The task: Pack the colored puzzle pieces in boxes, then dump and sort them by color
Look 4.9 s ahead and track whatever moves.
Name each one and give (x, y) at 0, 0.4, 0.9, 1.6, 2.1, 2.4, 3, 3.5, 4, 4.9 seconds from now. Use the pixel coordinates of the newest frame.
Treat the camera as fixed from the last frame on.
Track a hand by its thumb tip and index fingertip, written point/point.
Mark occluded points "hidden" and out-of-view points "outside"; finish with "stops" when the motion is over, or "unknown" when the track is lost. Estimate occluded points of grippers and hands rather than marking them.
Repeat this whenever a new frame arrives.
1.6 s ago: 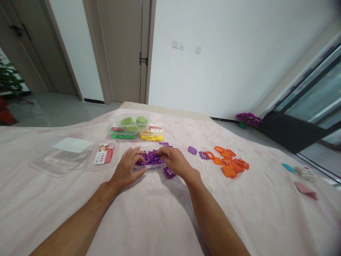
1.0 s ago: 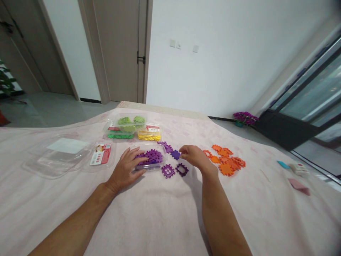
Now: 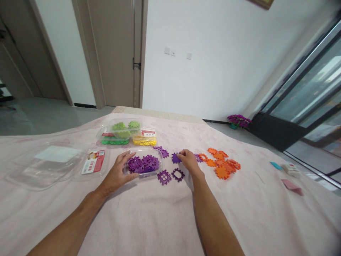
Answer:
solid indigo puzzle piece: (176, 158) (153, 157) (148, 159) stops
dark purple ring puzzle piece: (178, 175) (178, 175) (178, 174) (163, 179) (174, 172) (170, 150) (139, 168) hidden hidden hidden
purple window puzzle piece: (164, 177) (164, 177) (164, 177) (163, 181) (173, 174) (170, 152) (139, 169) hidden hidden hidden
solid light purple puzzle piece: (186, 153) (186, 153) (186, 153) (186, 153) (186, 153) (186, 153) (186, 153) (186, 153) (174, 157) (172, 157)
purple lattice puzzle piece: (198, 158) (198, 158) (198, 158) (198, 158) (198, 158) (198, 158) (198, 158) (198, 158) (184, 158) (173, 159)
left hand: (138, 172)/(135, 154) (138, 173)/(135, 152) (142, 181)/(148, 166) (140, 174)/(142, 157) (139, 173)/(136, 153) (140, 176)/(137, 153) (142, 176)/(141, 159) (141, 176)/(145, 165) (139, 176)/(143, 165) (138, 175)/(138, 156)
right hand: (178, 155)/(180, 157) (162, 150)/(161, 150) (181, 176)/(179, 168) (167, 179)/(164, 174) (177, 171)/(176, 171) (173, 151)/(173, 150) (150, 170)/(143, 172) (188, 155)/(188, 149) (185, 156)/(182, 153) (175, 158)/(176, 155)

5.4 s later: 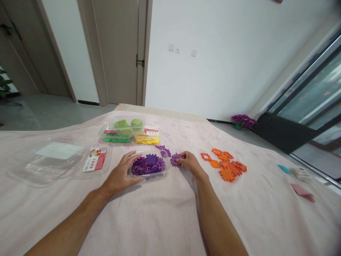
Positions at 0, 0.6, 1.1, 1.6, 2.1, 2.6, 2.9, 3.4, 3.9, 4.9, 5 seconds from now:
solid light purple puzzle piece: (176, 160) (150, 159) stops
purple lattice puzzle piece: (176, 161) (158, 164) hidden hidden hidden hidden hidden hidden hidden hidden hidden
small purple square puzzle piece: (166, 153) hidden hidden (165, 153) (168, 155) (171, 157) stops
small purple open-frame puzzle piece: (160, 147) (160, 147) (160, 147) (160, 147) (162, 147) (171, 144) (159, 155) (159, 161) stops
left hand: (141, 176)/(141, 155) (141, 176)/(142, 155) (142, 176)/(142, 156) (138, 171)/(140, 160) (137, 168)/(138, 159) (139, 172)/(143, 170) (139, 173)/(143, 169) (143, 175)/(146, 172) (143, 175)/(148, 172) stops
right hand: (178, 160)/(179, 158) (164, 154)/(160, 151) (155, 167)/(151, 167) (171, 151)/(172, 149) (164, 152)/(166, 152) (174, 147)/(172, 148) (164, 158)/(162, 158) (165, 162)/(162, 164) (167, 162)/(164, 164) (165, 165)/(163, 166) (163, 165)/(160, 166)

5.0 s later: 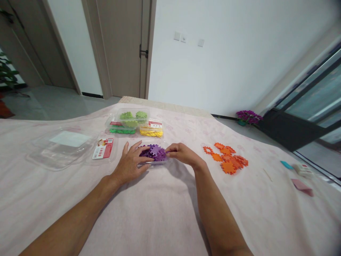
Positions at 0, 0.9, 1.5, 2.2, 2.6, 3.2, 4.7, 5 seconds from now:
small purple square puzzle piece: (175, 148) (175, 148) (175, 148) (175, 149) (176, 144) (160, 151) hidden hidden
left hand: (149, 165)/(153, 161) (148, 165)/(153, 160) (149, 165)/(153, 160) (148, 165)/(143, 141) (146, 163)/(142, 140) (150, 169)/(153, 150) (119, 152)/(118, 145) (116, 155)/(122, 152)
right hand: (167, 156)/(164, 157) (160, 160)/(154, 163) (162, 161)/(152, 163) (175, 154)/(175, 149) (174, 147)/(177, 140) (165, 146)/(162, 141) (167, 143)/(166, 144) (171, 143)/(169, 144)

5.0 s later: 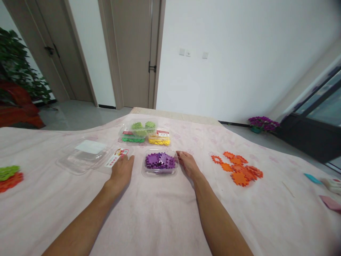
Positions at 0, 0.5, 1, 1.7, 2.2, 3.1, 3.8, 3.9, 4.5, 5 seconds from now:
clear lid with red label: (116, 159) (131, 154) (162, 160) stops
left hand: (127, 162)/(132, 160) (126, 161)/(137, 153) (160, 175)/(169, 174) (146, 148)/(144, 155) (149, 151)/(147, 155) (148, 153)/(146, 151) (148, 153)/(146, 151) (148, 152)/(146, 151) (148, 163)/(141, 168) (148, 164)/(141, 172)

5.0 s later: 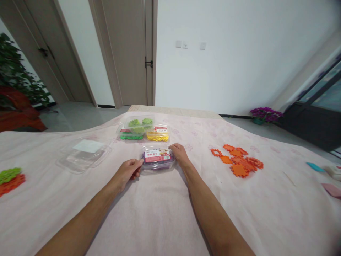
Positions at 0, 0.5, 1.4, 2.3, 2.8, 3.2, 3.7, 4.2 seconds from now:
small clear box of purple pieces: (158, 161) (159, 161) (187, 148) (184, 137) stops
clear lid with red label: (158, 155) (158, 155) (187, 142) (184, 133) stops
empty clear plastic box: (84, 158) (84, 158) (84, 158) (84, 158) (82, 157) (112, 161) (161, 172) (160, 171)
clear lid with white-backed label: (87, 147) (87, 147) (87, 147) (87, 147) (88, 147) (116, 150) (163, 160) (179, 151)
left hand: (145, 160)/(139, 169) (145, 162)/(138, 168) (147, 164)/(146, 163) (135, 159)/(137, 158) (80, 138)/(69, 139) (107, 148)/(100, 147) (151, 156)/(145, 152) (148, 158)/(146, 150)
right hand: (170, 147)/(171, 150) (168, 147)/(170, 150) (200, 140)/(199, 141) (178, 151)/(172, 142) (174, 162)/(171, 155) (173, 162)/(171, 155) (182, 157)/(176, 158) (196, 153)/(192, 154)

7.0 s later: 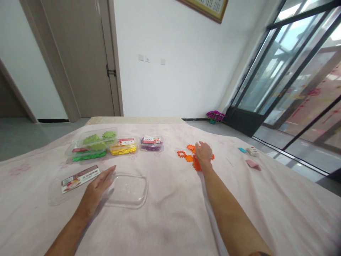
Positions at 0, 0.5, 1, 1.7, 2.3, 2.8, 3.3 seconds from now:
empty clear plastic box: (124, 191) (121, 186) (118, 181) (120, 180) (121, 180) (120, 183) (120, 185)
pile of orange puzzle pieces: (195, 157) (193, 160) (173, 170) (169, 173) (155, 167) stops
right hand: (198, 145)/(199, 142) (193, 152)/(192, 150) (177, 150)/(174, 150) (178, 172)/(178, 163) (161, 157)/(158, 157) (161, 176)/(158, 169) (160, 176)/(159, 167)

